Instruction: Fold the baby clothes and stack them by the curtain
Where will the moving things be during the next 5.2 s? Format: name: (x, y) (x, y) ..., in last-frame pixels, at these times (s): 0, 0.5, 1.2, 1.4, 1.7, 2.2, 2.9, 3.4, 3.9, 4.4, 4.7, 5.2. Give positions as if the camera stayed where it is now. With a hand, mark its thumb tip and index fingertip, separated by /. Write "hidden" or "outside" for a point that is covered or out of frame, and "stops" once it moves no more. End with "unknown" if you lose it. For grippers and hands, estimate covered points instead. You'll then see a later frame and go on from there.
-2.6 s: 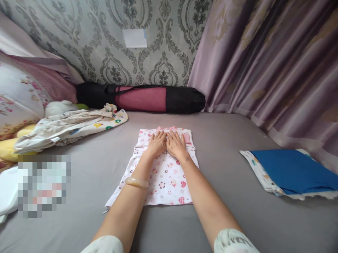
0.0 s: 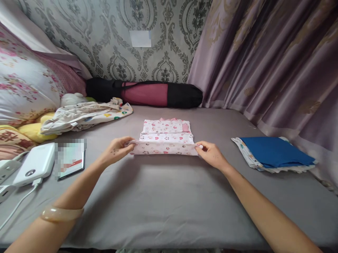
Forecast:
white and pink patterned baby shirt: (165, 139) (165, 134) (167, 131) stops
left hand: (135, 145)/(137, 145) (142, 125)/(142, 127) (145, 119)/(144, 119) (145, 119)/(143, 120) (145, 120)/(143, 121) (144, 129)/(139, 132) (143, 139)/(141, 134) (162, 128)/(163, 123) (164, 128)/(164, 123) (158, 126)/(154, 121) (155, 125)/(150, 121) (152, 125)/(146, 121)
right hand: (196, 148)/(194, 147) (190, 127)/(189, 129) (188, 121)/(189, 123) (188, 121)/(190, 123) (188, 122)/(190, 125) (193, 130)/(194, 131) (191, 133)/(193, 133) (167, 127)/(166, 121) (166, 128)/(164, 123) (172, 127)/(174, 122) (178, 126)/(181, 121) (183, 125)/(187, 122)

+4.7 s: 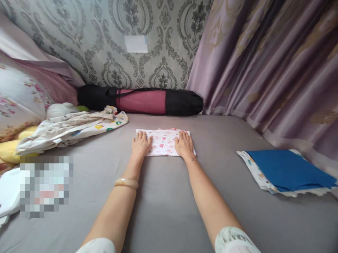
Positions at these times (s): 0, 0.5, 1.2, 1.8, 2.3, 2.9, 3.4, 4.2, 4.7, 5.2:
left hand: (151, 137)/(146, 133) (148, 137)/(142, 132) (153, 138)/(149, 132) (158, 139)/(155, 133) (158, 139)/(156, 134) (164, 142)/(162, 136) (150, 134)/(152, 130) (136, 133)/(138, 129) unknown
right hand: (177, 138)/(180, 132) (182, 137)/(187, 133) (178, 139)/(180, 132) (174, 137)/(175, 131) (174, 138)/(175, 133) (169, 140)/(170, 134) (160, 138)/(162, 132) (153, 138)/(156, 131) (150, 137)/(153, 131) (146, 138)/(150, 131)

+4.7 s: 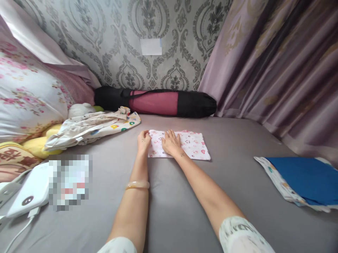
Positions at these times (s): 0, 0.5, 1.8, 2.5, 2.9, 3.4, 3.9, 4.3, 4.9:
right hand: (163, 138)/(165, 132) (159, 139)/(162, 133) (147, 138)/(149, 133) (161, 140)/(163, 134) (176, 142)/(177, 136) (182, 141)/(183, 135) (186, 141)/(186, 135) (191, 139)/(193, 134) (199, 137)/(195, 134)

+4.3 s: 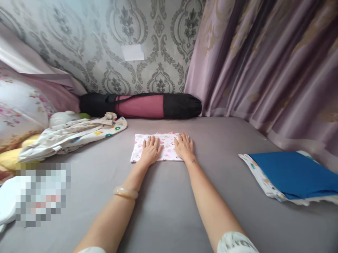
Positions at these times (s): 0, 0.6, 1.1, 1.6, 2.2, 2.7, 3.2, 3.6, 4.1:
white and pink patterned baby shirt: (163, 148) (163, 147) (163, 147) (163, 140) (163, 150) stops
left hand: (162, 146)/(159, 139) (149, 137)/(152, 135) (149, 139)/(151, 136) unknown
right hand: (176, 140)/(179, 135) (184, 137)/(181, 135) (186, 137)/(183, 132) (188, 128)/(185, 124) (192, 154)/(182, 152) (166, 140)/(164, 134) (159, 147)/(158, 140) unknown

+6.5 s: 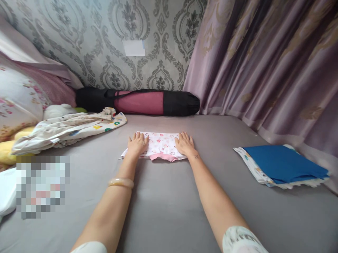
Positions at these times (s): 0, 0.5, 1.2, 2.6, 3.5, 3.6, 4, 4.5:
left hand: (148, 137)/(145, 135) (145, 133)/(144, 132) (137, 132)/(137, 130) (130, 135)/(133, 131) (126, 134)/(129, 130) (125, 134)/(129, 129) (127, 134)/(130, 129) (130, 134)/(133, 130)
right hand: (176, 137)/(180, 133) (175, 137)/(177, 133) (161, 140)/(164, 135) (142, 139)/(146, 134) (131, 139)/(136, 133) (131, 139)/(136, 132) (129, 141)/(135, 135) (148, 139)/(153, 133)

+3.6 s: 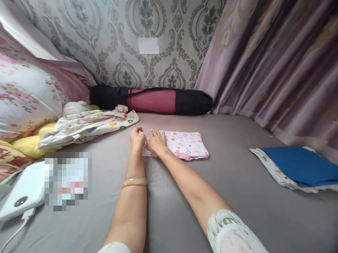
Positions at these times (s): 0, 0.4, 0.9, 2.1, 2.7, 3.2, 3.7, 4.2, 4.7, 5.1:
white and pink patterned baby shirt: (175, 144) (175, 144) (175, 144) (175, 144) (175, 144) (175, 146) (176, 146) (181, 147) (235, 158) (294, 156)
left hand: (140, 132)/(142, 128) (141, 132)/(144, 128) (145, 133)/(147, 128) (148, 133)/(150, 129) (149, 135)/(148, 133) (152, 139)/(148, 142) (154, 141)/(149, 143) (154, 140)/(152, 141) (200, 135)/(197, 136) (254, 144)/(249, 142)
right hand: (146, 138)/(150, 131) (145, 140)/(149, 133) (162, 138)/(166, 132) (187, 139)/(190, 134) (191, 139)/(194, 135) (197, 137)/(196, 135) (198, 141)/(199, 143) (197, 145)/(199, 144) (244, 150)/(248, 149) (300, 137)/(300, 140)

